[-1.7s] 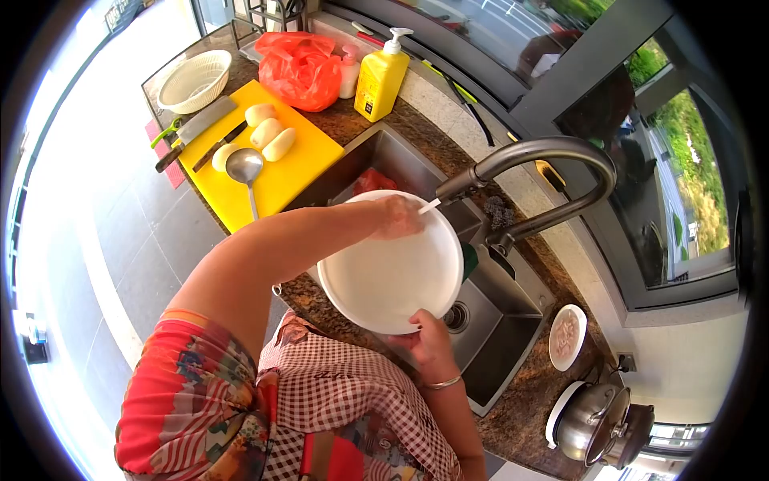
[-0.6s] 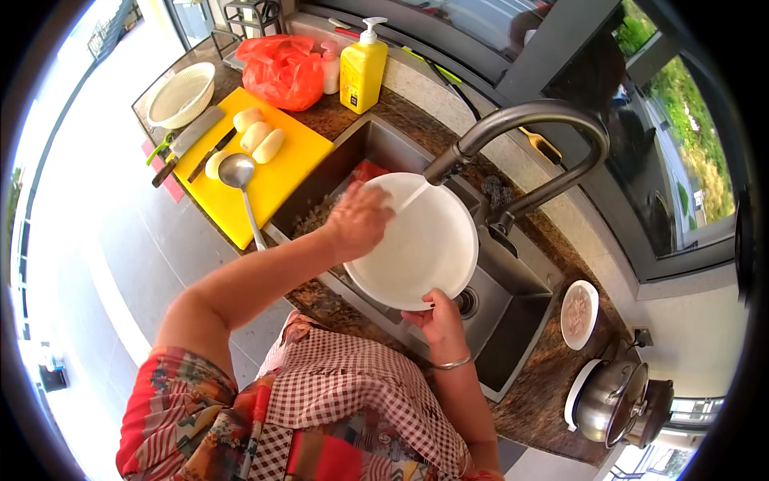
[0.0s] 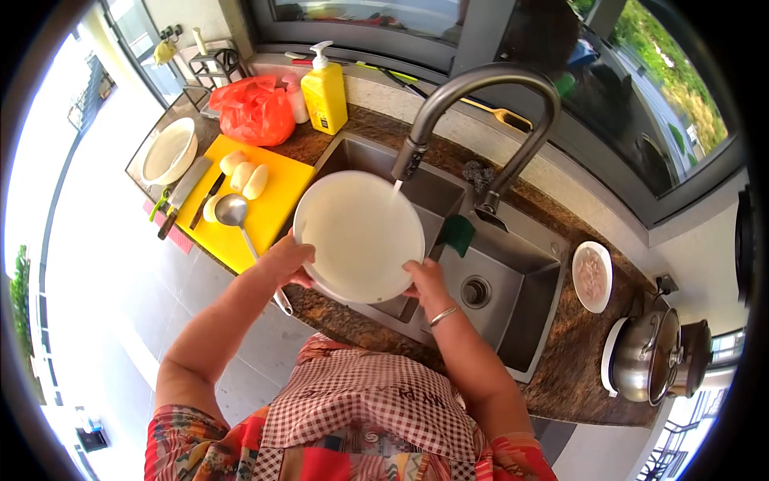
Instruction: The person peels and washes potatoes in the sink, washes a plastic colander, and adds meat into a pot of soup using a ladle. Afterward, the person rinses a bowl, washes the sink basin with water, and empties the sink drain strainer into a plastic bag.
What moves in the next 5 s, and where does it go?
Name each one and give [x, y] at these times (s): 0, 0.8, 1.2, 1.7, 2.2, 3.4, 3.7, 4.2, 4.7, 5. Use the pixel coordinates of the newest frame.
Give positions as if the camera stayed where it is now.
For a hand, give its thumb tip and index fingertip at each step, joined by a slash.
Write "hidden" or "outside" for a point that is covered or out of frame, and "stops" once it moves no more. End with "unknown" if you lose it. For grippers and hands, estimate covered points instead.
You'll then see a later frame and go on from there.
large white bowl: [358, 237] [354, 220] [325, 212] [243, 199] [339, 259] [574, 392] stops
left hand: [314, 258]/[319, 242] [312, 256]/[306, 206] [271, 270]/[274, 220] [219, 286]/[202, 256] [284, 317]/[288, 294] outside [87, 391]/[100, 421] [154, 227]/[163, 229] [204, 273]/[207, 271] [215, 303]/[217, 302]
right hand: [406, 262]/[405, 263] [397, 244]/[398, 241] [360, 243]/[360, 243] [490, 224]/[485, 224] [417, 283]/[414, 276] [527, 426]/[521, 416] [480, 419]/[485, 412] [326, 294]/[340, 287] [323, 226]/[337, 214] [348, 215]/[372, 202]

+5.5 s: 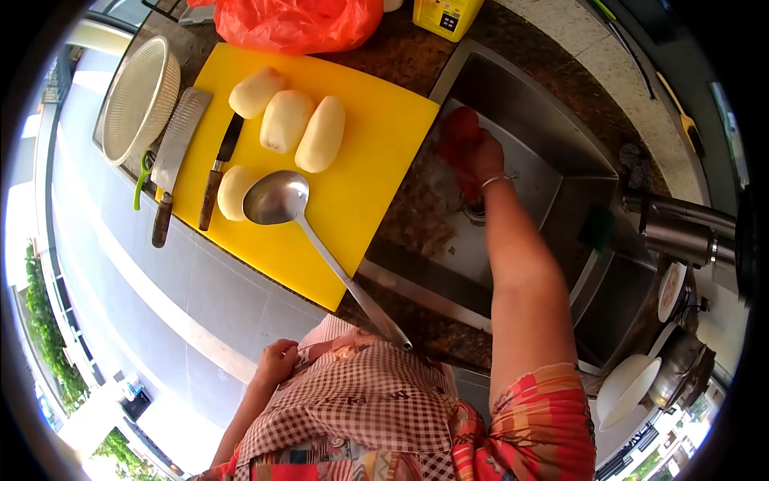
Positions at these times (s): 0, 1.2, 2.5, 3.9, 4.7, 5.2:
small crumpled red plastic bag: [460, 142] [444, 162] [446, 221] [448, 246] [448, 246] [443, 237]
round metal sink strainer: [475, 210] hidden hidden [419, 199] [531, 177] [546, 183]
right hand: [457, 141]/[469, 128] [451, 160]/[450, 151] [432, 219]/[435, 221] [423, 215]/[430, 188] [539, 184]/[534, 185] [437, 245]/[449, 232]

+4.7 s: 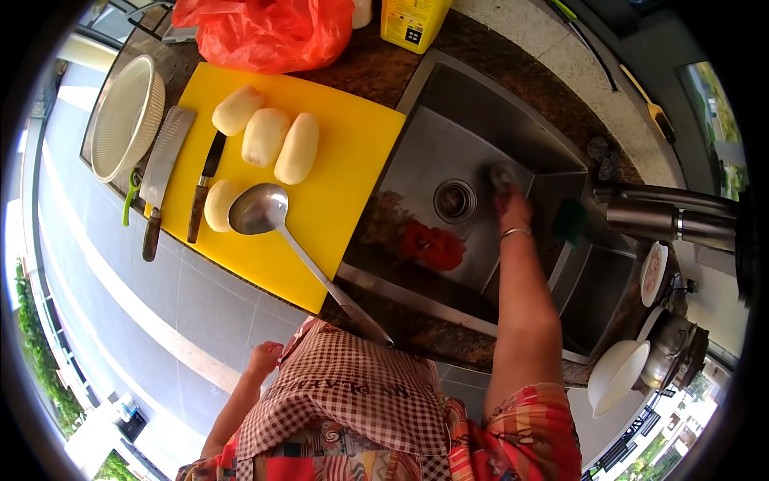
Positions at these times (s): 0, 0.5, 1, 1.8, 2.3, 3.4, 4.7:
small crumpled red plastic bag: [431, 245] [419, 240] [422, 188] [464, 260] [387, 221] [369, 227] [449, 238]
pile of potato peels: [384, 220] [384, 220] [384, 220] [384, 220] [363, 242] [364, 234] [463, 239]
round metal sink strainer: [502, 177] [518, 182] stops
left hand: [280, 346]/[281, 347] [280, 341]/[282, 341] [277, 344]/[278, 345] [273, 345]/[276, 347] [273, 346]/[276, 347] [282, 346]/[283, 345] [222, 327]/[224, 321]
right hand: [510, 183]/[506, 184] [412, 247]/[424, 235] [417, 189]/[423, 174] [465, 256]/[460, 246] [373, 240]/[380, 223] [357, 232]/[360, 214] [460, 236]/[449, 209]

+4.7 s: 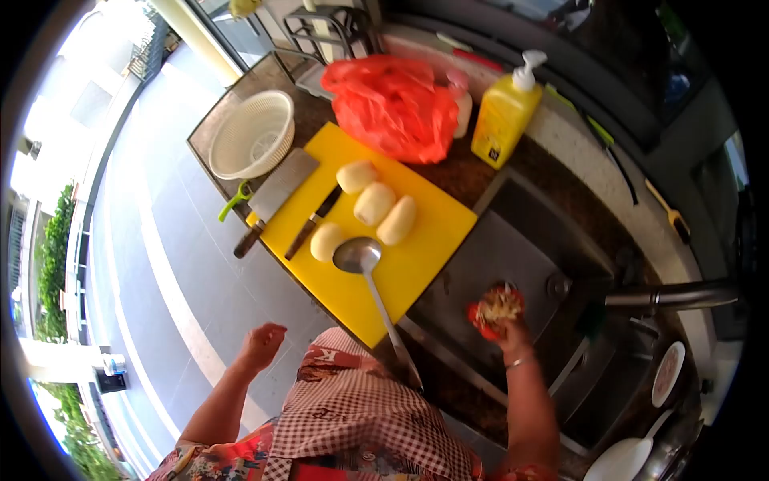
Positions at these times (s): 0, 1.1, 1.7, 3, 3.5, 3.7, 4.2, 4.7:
small crumpled red plastic bag: [490, 315] [363, 83] hidden hidden hidden hidden hidden hidden
pile of potato peels: [500, 305] [337, 71] hidden hidden hidden hidden hidden hidden
left hand: [282, 334]/[284, 331] [312, 133]/[316, 127] [286, 182]/[291, 157] [311, 327]/[313, 325] [311, 330]/[314, 327] [308, 328]/[311, 326] [295, 321]/[298, 320] [289, 316]/[286, 314]
right hand: [499, 314]/[495, 293] [366, 92]/[368, 67] [383, 117]/[389, 110] [484, 309]/[486, 302] [486, 348]/[490, 341] [505, 320]/[508, 321] [645, 334]/[658, 335] [588, 272]/[592, 268]

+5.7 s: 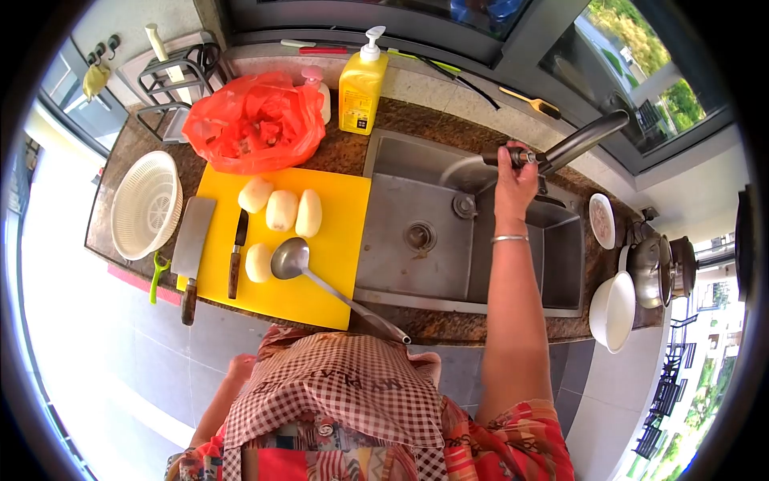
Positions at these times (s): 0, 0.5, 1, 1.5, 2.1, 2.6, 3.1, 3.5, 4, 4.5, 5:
pull-out faucet spray head: [505, 158] [519, 155] [520, 154] [483, 143] [501, 191] [501, 192] [525, 212] [537, 205] [530, 182] [500, 190] [534, 198]
left hand: [257, 358]/[255, 358] [255, 365]/[251, 364] [257, 361]/[254, 360] [255, 363]/[251, 363] [261, 355]/[258, 355] [271, 349]/[269, 351] [274, 349]/[273, 353] [278, 341]/[282, 347] [274, 357]/[267, 356] [268, 365]/[268, 364] [271, 358]/[269, 361]
right hand: [503, 150]/[512, 146] [508, 149]/[522, 146] [507, 146]/[521, 144] [486, 134]/[492, 131] [505, 178]/[501, 174] [508, 180]/[504, 175] [524, 211]/[529, 194] [531, 206]/[539, 189] [524, 180]/[536, 167] [512, 181]/[513, 170] [548, 200]/[527, 186]

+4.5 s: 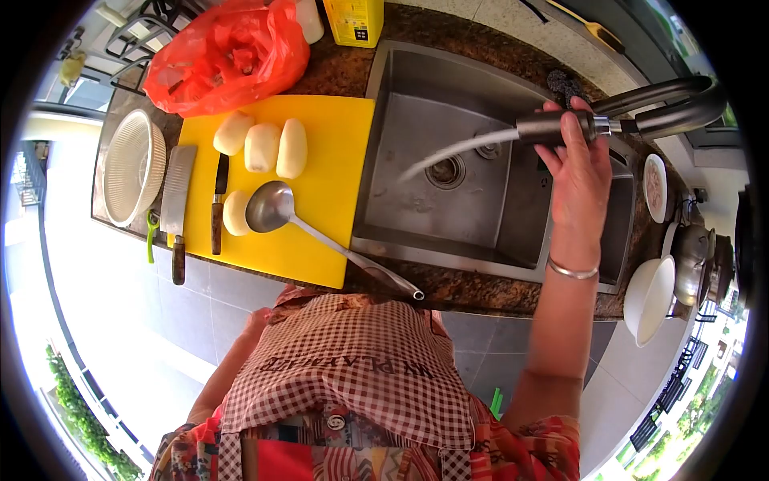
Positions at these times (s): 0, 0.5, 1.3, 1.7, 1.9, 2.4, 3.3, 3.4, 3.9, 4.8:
round metal sink strainer: [488, 147] [488, 147] [488, 147] [484, 135] [475, 143] [442, 162] [503, 147] [499, 130] stops
pull-out faucet spray head: [553, 127] [597, 149] [603, 139] stops
left hand: [272, 312]/[272, 311] [273, 307]/[272, 309] [278, 309]/[273, 311] [284, 321]/[278, 324] [286, 315]/[281, 320] [287, 313]/[283, 315] [284, 312]/[280, 317] [285, 313]/[282, 318] [288, 315]/[285, 315] [294, 317]/[290, 313]
right hand: [572, 117]/[573, 101] [614, 155]/[587, 128] [510, 145]/[512, 145] [481, 144]/[488, 138] [477, 150]/[485, 146] [449, 172]/[455, 162] [497, 144]/[496, 151] [492, 143]/[495, 147] [393, 189]/[389, 182] [437, 136]/[443, 116]

